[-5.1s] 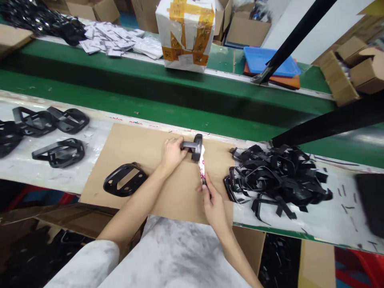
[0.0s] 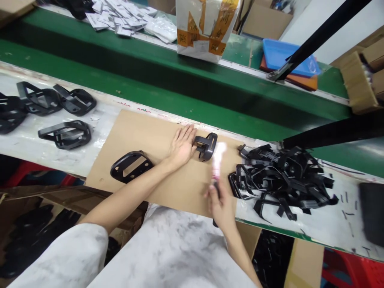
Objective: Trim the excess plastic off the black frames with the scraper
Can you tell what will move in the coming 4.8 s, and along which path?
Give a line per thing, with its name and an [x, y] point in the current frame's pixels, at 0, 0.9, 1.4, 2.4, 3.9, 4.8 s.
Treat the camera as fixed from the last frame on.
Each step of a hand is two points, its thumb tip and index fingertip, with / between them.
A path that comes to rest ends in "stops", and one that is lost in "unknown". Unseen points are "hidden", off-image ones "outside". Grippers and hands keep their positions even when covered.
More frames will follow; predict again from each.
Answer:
black plastic frame with handle: [206, 146] [214, 150] [247, 157] outside hidden hidden
black oval slotted frame: [131, 167] [131, 167] [131, 167] [131, 167] [187, 139] [198, 138]
black U-shaped bracket: hidden hidden hidden hidden [235, 181] [208, 139]
left hand: [194, 143]/[196, 130] [206, 141]/[211, 130] [225, 170]/[230, 150] outside [175, 127]/[187, 133] [197, 125]/[201, 127]
right hand: [214, 183]/[216, 171] [209, 182]/[215, 163] [256, 176]/[239, 169] [203, 178]/[200, 174] [242, 195]/[238, 193] [210, 156]/[205, 156]

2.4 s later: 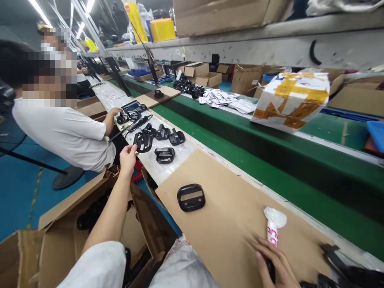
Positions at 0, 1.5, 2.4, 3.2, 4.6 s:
black oval slotted frame: [191, 198] [253, 196] [261, 199] [280, 220] outside
black U-shaped bracket: hidden outside [278, 208] [290, 224] [298, 271]
left hand: [136, 145]/[136, 146] [243, 180]/[253, 191] [263, 186]/[266, 190] [283, 211]/[276, 204] [303, 254]/[302, 263]
right hand: [256, 254]/[252, 246] outside [278, 231]/[270, 226] [278, 237]/[299, 221] outside/[322, 245]

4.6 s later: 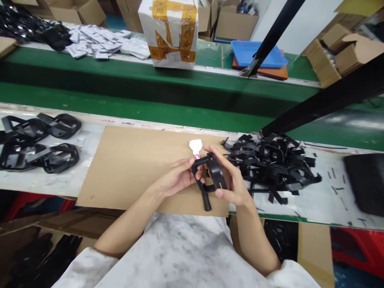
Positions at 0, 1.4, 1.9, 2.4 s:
black oval slotted frame: [217, 173] [218, 168] [213, 168] [179, 157]
black U-shaped bracket: [199, 174] [198, 166] [194, 166] [170, 155]
left hand: [197, 162]/[202, 166] [193, 168]/[199, 174] [190, 172]/[193, 164] unknown
right hand: [214, 192]/[210, 147] [216, 184]/[212, 139] [208, 177]/[208, 139] [170, 172]/[171, 143]

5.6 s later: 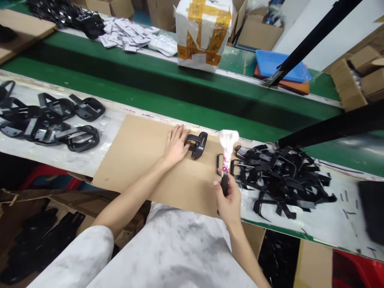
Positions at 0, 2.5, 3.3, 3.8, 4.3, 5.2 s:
black-handled tool with white wrapped head: hidden [223, 169] [211, 167] [221, 166] [209, 166] [215, 166]
black oval slotted frame: [200, 146] [197, 141] [200, 140] [201, 140] [200, 142] [223, 194]
black U-shaped bracket: [191, 142] [188, 138] [191, 138] [192, 138] [191, 139] [200, 181]
left hand: [189, 142]/[190, 132] [189, 137]/[190, 127] [189, 138]/[190, 128] [188, 139]/[190, 128] [187, 140]/[190, 129] [220, 166]/[225, 144]

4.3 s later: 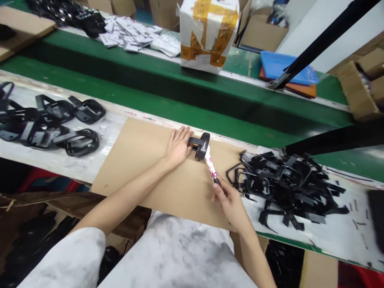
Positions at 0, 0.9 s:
black-handled tool with white wrapped head: [213, 172] [222, 177]
black oval slotted frame: [203, 146] [232, 209]
black U-shaped bracket: [194, 143] [206, 194]
left hand: [190, 144]/[193, 132] [229, 179]/[235, 154]
right hand: [212, 183]/[210, 175] [219, 203]/[235, 162]

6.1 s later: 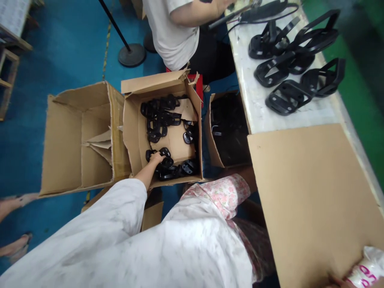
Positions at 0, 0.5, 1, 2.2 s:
black-handled tool with white wrapped head: [360, 278] [360, 278] [360, 278] [314, 263]
bunch of black oval frames: [161, 157] [161, 156] [160, 155] [362, 216]

